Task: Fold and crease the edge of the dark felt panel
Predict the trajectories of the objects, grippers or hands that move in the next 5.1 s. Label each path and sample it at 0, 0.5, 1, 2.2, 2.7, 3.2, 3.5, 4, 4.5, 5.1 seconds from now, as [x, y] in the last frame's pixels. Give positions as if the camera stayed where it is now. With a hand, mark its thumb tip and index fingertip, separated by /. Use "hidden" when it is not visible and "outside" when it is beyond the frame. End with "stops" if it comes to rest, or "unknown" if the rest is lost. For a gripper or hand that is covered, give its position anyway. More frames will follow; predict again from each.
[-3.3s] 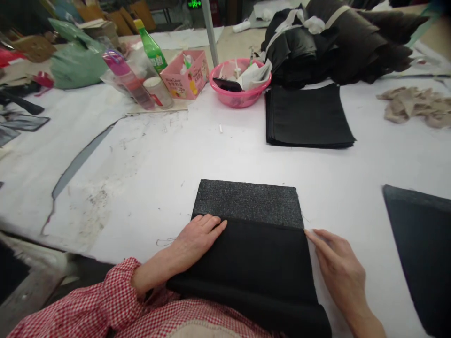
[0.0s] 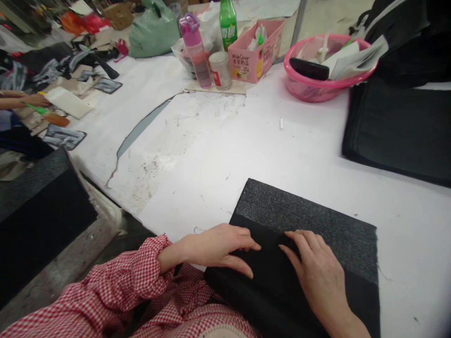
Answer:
black fabric panel with speckled gray band: [292, 263] [294, 264] [294, 265] [297, 266] [295, 263] [296, 261] [298, 257] [290, 246] [287, 245] [286, 244]
left hand: [251, 279]/[263, 251] [261, 237]/[267, 225] [271, 247]/[268, 231] [228, 217]/[219, 205] [254, 228]/[247, 226] [254, 228]/[248, 224] [251, 226]/[248, 222] [239, 216]/[242, 215] [234, 219]/[241, 216] [234, 218]/[241, 215]
right hand: [285, 244]/[286, 237] [286, 249]/[282, 249] [286, 245]/[285, 235] [286, 246]/[287, 247] [310, 256]/[320, 258] unknown

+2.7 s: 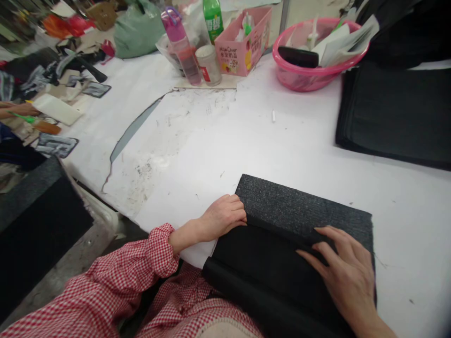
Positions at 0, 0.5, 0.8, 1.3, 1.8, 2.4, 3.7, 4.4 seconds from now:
black fabric panel with speckled gray band: [290, 255] [291, 253] [293, 249] [284, 239] [282, 238] [280, 238] [282, 240] [288, 245]
left hand: [249, 224]/[243, 222] [249, 224]/[243, 220] [246, 222]/[243, 218] [233, 212]/[237, 211] [229, 216]/[236, 213] [229, 215]/[236, 212] [229, 216]/[240, 213] [234, 224]/[243, 216]

